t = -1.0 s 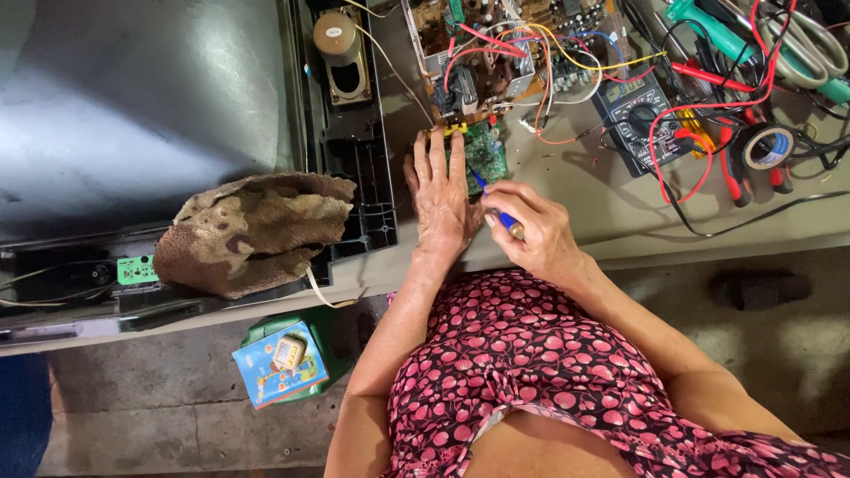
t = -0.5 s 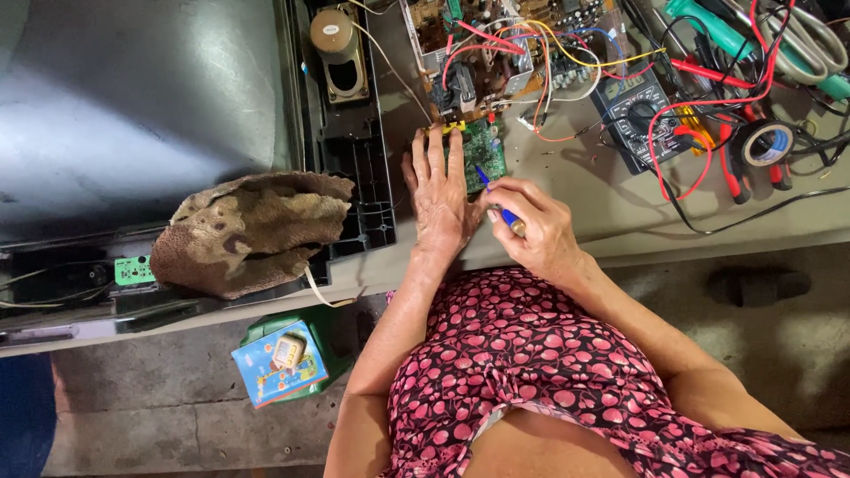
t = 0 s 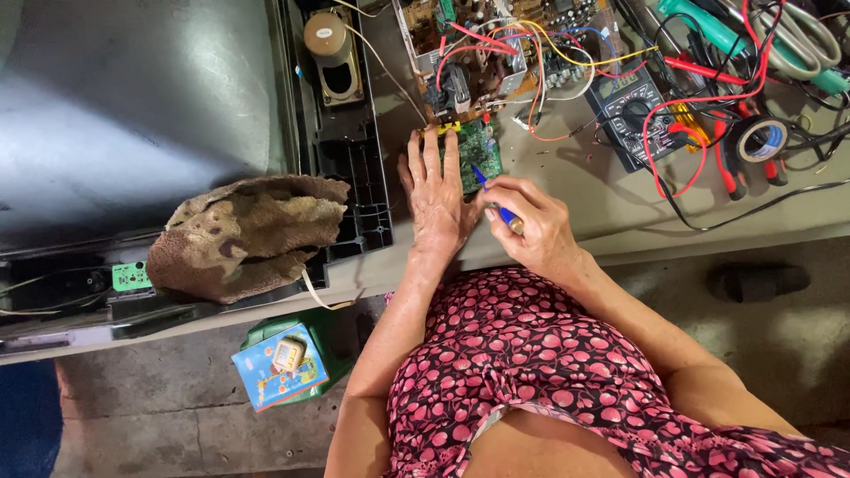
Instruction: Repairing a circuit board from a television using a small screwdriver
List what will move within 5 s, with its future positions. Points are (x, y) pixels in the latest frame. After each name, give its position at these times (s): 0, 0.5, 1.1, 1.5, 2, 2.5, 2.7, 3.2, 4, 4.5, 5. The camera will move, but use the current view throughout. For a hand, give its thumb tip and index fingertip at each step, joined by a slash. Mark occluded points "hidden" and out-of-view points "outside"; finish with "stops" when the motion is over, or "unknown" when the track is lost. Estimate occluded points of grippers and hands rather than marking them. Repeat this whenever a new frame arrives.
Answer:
small blue screwdriver: (501, 206) (505, 190) (422, 186) (421, 200) (439, 193) (436, 187) stops
left hand: (483, 194)/(450, 132) (483, 198)/(474, 156) (431, 180)/(430, 160) (429, 199)/(423, 189) (450, 197)/(445, 188) (448, 191)/(443, 180) (448, 189)/(441, 180) (444, 187)/(438, 180) (445, 183)/(438, 173) stops
right hand: (488, 209)/(482, 200) (485, 187)/(485, 176) (467, 182)/(453, 150) (447, 196)/(451, 136) (455, 198)/(450, 144) (456, 196)/(451, 141) stops

